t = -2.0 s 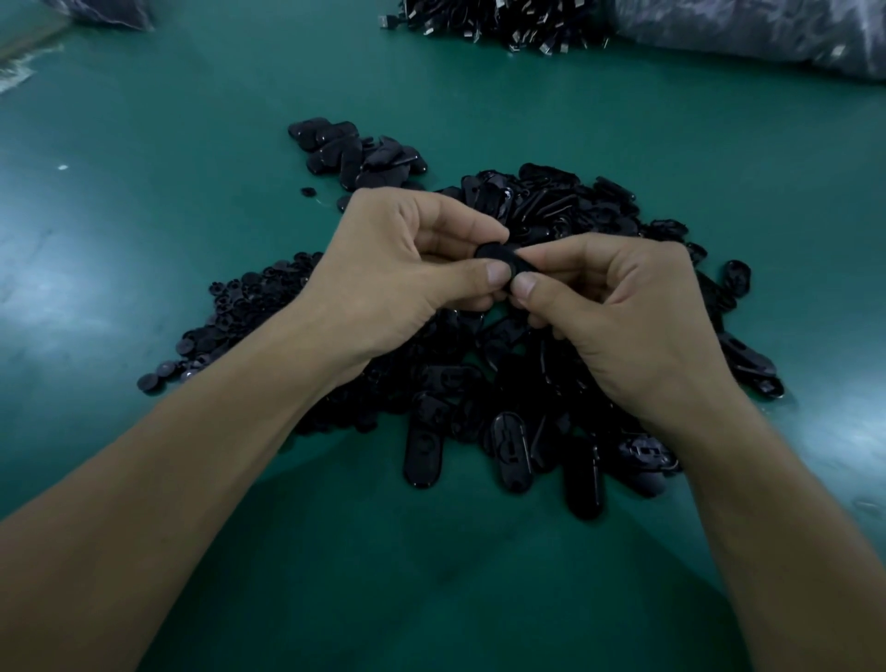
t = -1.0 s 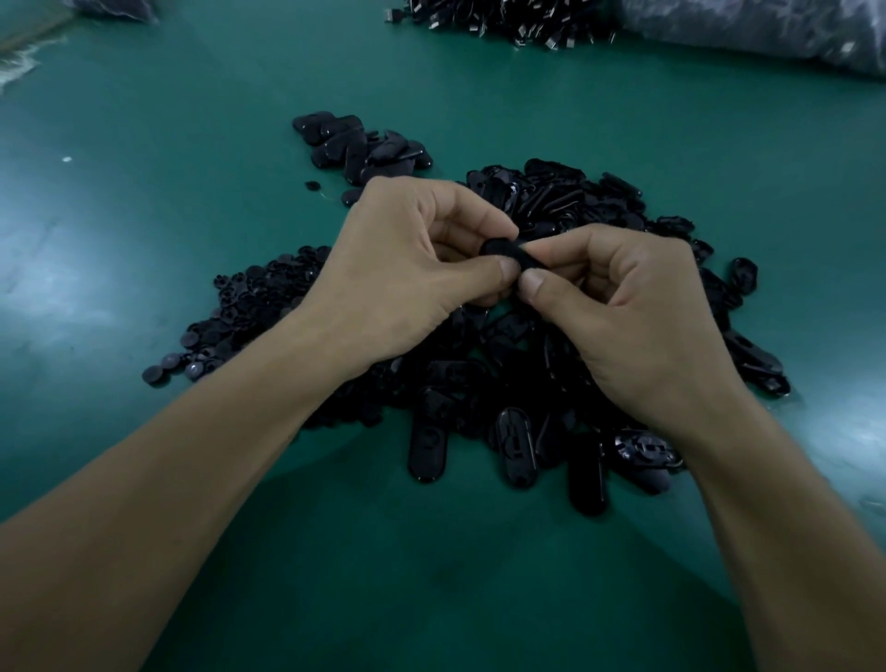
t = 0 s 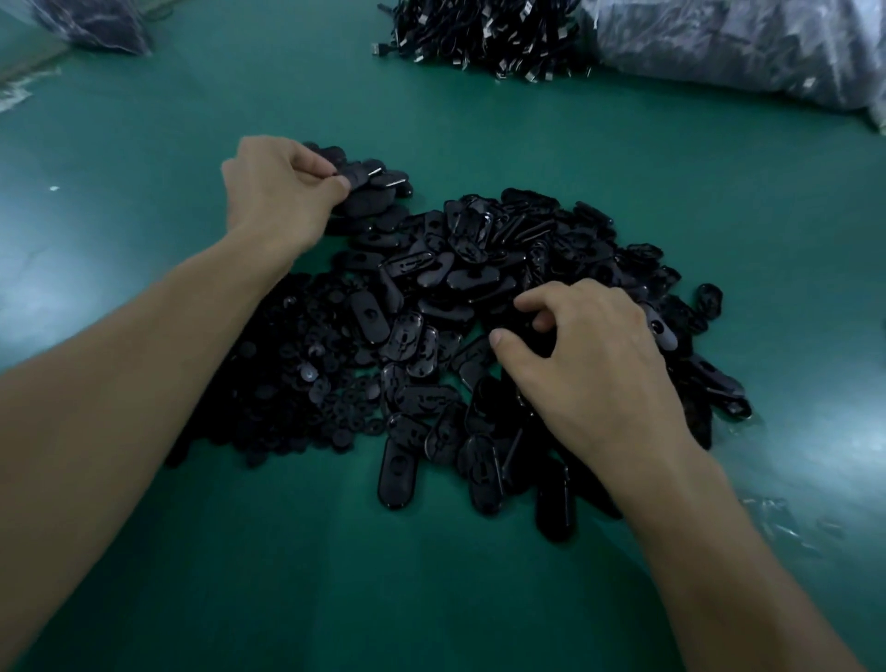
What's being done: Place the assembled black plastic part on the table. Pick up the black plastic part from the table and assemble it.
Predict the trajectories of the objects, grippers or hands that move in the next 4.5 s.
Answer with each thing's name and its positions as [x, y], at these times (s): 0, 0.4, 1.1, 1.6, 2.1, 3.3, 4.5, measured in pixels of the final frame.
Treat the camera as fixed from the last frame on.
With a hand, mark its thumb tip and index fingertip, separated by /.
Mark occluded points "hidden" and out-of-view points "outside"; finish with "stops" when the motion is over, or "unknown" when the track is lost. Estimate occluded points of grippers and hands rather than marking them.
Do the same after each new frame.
left hand: [346, 168]/[335, 176] [363, 167]/[349, 171] [473, 314]/[460, 283] [480, 315]/[459, 288] [470, 288]/[460, 252] [460, 256]/[478, 250] [450, 260]/[466, 265]
right hand: [494, 321]/[518, 287] [485, 313]/[516, 262] [501, 316]/[515, 293] [507, 306]/[518, 285] [535, 290]/[526, 265] [500, 282]/[513, 247] [509, 268]/[501, 247]

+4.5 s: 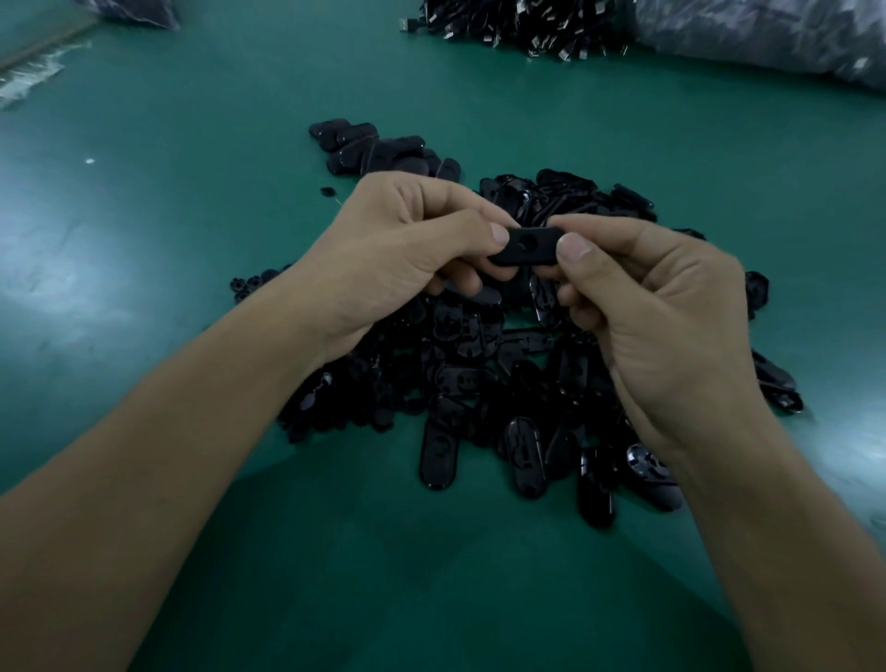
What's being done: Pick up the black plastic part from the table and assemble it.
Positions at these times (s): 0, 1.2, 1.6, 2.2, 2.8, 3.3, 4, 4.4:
black oval plastic shell: [526, 247] [508, 237] [464, 202] [445, 186] [459, 197] [502, 244] [510, 253] [520, 257]
small round black button: hidden hidden hidden hidden hidden [564, 265] [563, 248] [544, 260]
left hand: [495, 237]/[514, 242] [492, 236]/[489, 225] [454, 207]/[444, 191] [433, 194]/[422, 180] [447, 201]/[436, 183] [491, 248]/[485, 230] [494, 268]/[497, 238] [504, 277]/[507, 241]
right hand: [558, 246]/[553, 222] [506, 274]/[519, 240] [488, 289]/[481, 279] [391, 314]/[404, 313] [475, 244]/[478, 262] [568, 261]/[540, 245] [559, 255]/[560, 232] [536, 272]/[548, 260]

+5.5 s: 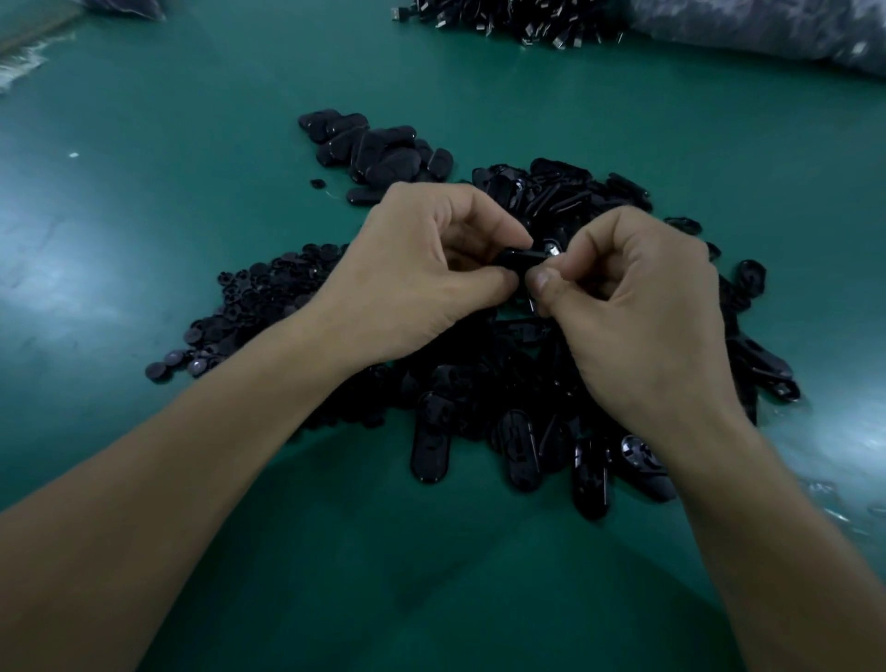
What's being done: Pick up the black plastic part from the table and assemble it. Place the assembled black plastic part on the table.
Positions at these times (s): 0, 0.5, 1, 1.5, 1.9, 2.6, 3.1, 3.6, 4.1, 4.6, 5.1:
black oval plastic shell: [522, 259] [512, 266] [514, 262] [513, 262] [526, 263] [520, 262] [523, 258] [526, 257] [515, 258] [415, 155] [397, 157]
left hand: [514, 284]/[525, 252] [512, 285]/[527, 256] [511, 281]/[522, 255] [509, 281]/[503, 239] [524, 282]/[520, 247] [524, 275]/[520, 241] [519, 274]/[519, 239] [525, 273]/[524, 240] [525, 267]/[511, 253] [400, 153]/[401, 144] [391, 145]/[381, 146]
right hand: [525, 269]/[556, 277] [521, 268]/[561, 288] [524, 265]/[543, 267] [521, 273]/[518, 257] [514, 280]/[526, 271] [525, 265]/[528, 255] [524, 269]/[534, 257] [531, 270]/[538, 265] [535, 263]/[528, 237] [542, 285]/[542, 274] [534, 291]/[540, 268]

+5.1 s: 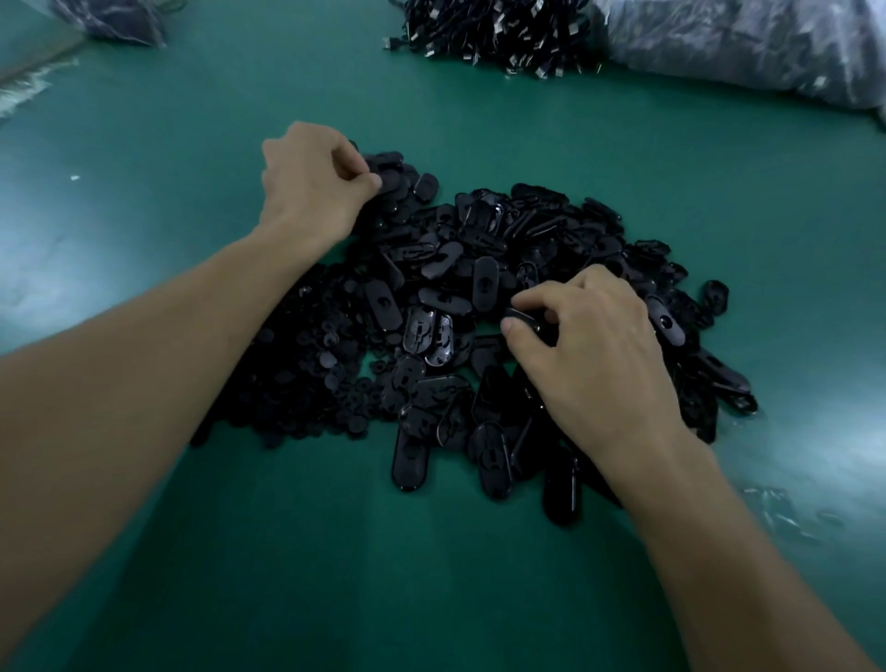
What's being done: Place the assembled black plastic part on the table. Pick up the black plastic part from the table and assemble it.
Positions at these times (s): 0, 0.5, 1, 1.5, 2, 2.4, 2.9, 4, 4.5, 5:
black oval plastic shell: [526, 320] [525, 271] [500, 275] [496, 269] [506, 286] [414, 204] [364, 179] [401, 206] [476, 254] [490, 264]
left hand: [378, 171]/[368, 172] [477, 201]/[460, 230] [473, 259]/[484, 278] [468, 258]/[489, 265] [497, 302]/[520, 267] [417, 216]/[418, 186] [374, 168]/[344, 155] [402, 210]/[390, 189] [468, 267]/[468, 241] [476, 281]/[480, 248]
right hand: [509, 310]/[516, 288] [525, 276]/[530, 274] [493, 286]/[513, 273] [521, 269]/[518, 251] [520, 260]/[540, 248] [474, 295]/[462, 285] [336, 331]/[382, 329] [390, 285]/[386, 299] [516, 267]/[524, 232] [519, 267]/[524, 251]

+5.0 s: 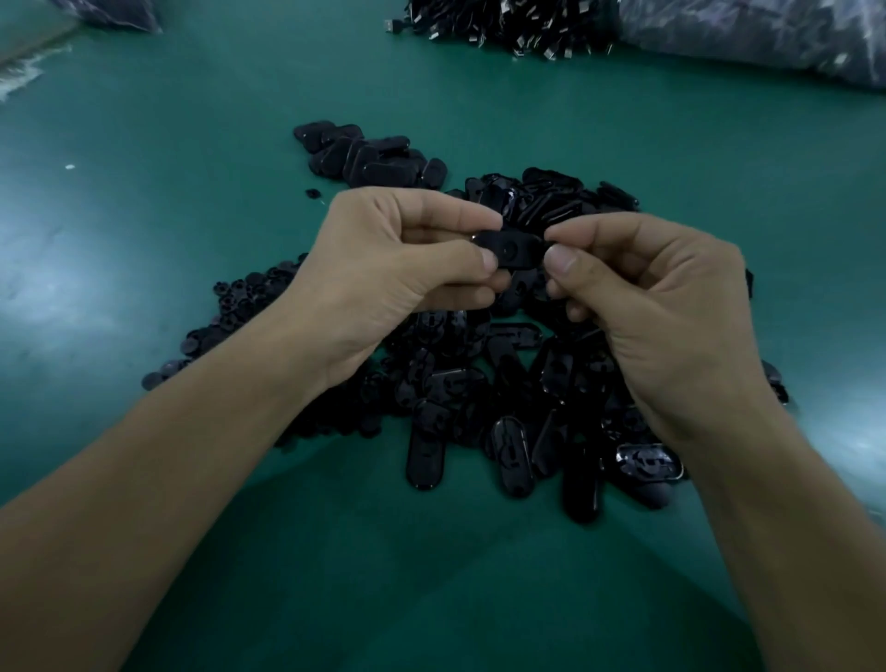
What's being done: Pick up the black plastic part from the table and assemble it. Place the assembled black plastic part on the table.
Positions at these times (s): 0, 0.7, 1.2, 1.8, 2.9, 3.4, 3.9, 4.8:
black oval plastic shell: [508, 249] [517, 257] [521, 266] [514, 279] [512, 269] [513, 270] [512, 273] [390, 148]
small round black button: [547, 245] [530, 257] hidden hidden hidden hidden hidden hidden
left hand: [493, 268]/[497, 233] [506, 277]/[509, 240] [510, 285]/[521, 250] [519, 294]/[531, 269] [516, 284]/[510, 248] [511, 281]/[507, 266] [512, 285]/[503, 272] [375, 144]/[374, 151]
right hand: [539, 252]/[547, 234] [538, 259]/[601, 250] [527, 269]/[574, 262] [524, 276]/[564, 293] [517, 276]/[521, 263] [515, 272]/[523, 270] [517, 281]/[523, 280] [536, 301]/[543, 276]

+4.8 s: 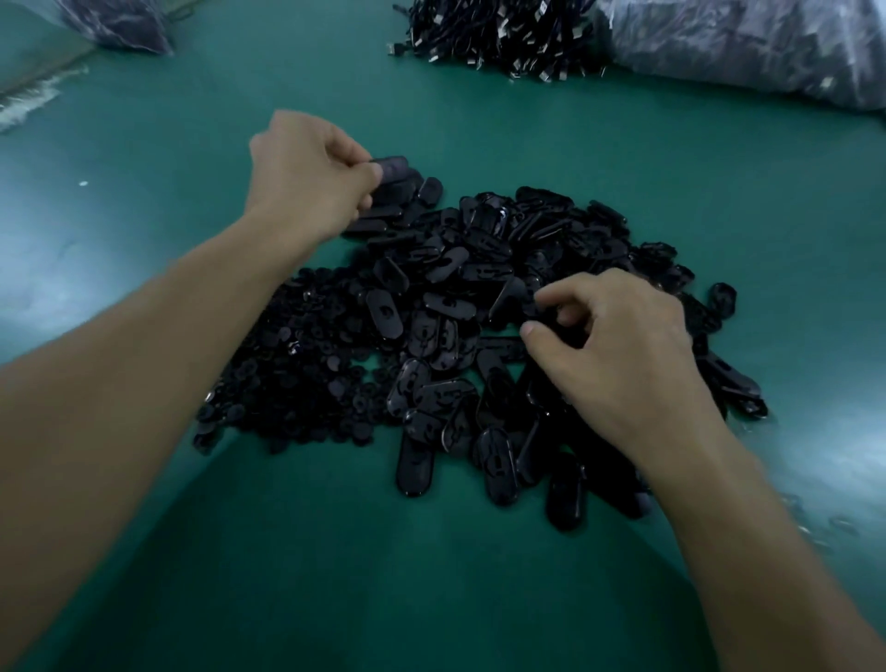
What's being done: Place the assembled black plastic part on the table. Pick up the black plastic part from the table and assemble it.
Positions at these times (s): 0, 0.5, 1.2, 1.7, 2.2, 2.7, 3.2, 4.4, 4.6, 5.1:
black oval plastic shell: [386, 170] [395, 190] stops
black oval plastic shell: [509, 301] [509, 301] [506, 270] [495, 260] [428, 217] [402, 205] [463, 242] [499, 271] [499, 276] [500, 279]
small round black button: hidden hidden hidden hidden hidden hidden [478, 274] [509, 271] [507, 276] hidden
left hand: [374, 164]/[373, 171] [374, 160]/[376, 184] [481, 281]/[506, 266] [467, 256]/[488, 254] [414, 213]/[416, 215] [400, 200]/[402, 201] [444, 244]/[456, 230] [494, 292]/[499, 263] [498, 298]/[501, 270] [498, 293]/[509, 281]
right hand: [525, 314]/[532, 290] [496, 303]/[517, 253] [531, 276]/[523, 265] [528, 276]/[522, 261] [368, 333]/[379, 315] [359, 332]/[364, 325] [478, 282]/[478, 275] [508, 274]/[510, 263] [505, 277]/[504, 267] [504, 285]/[527, 290]

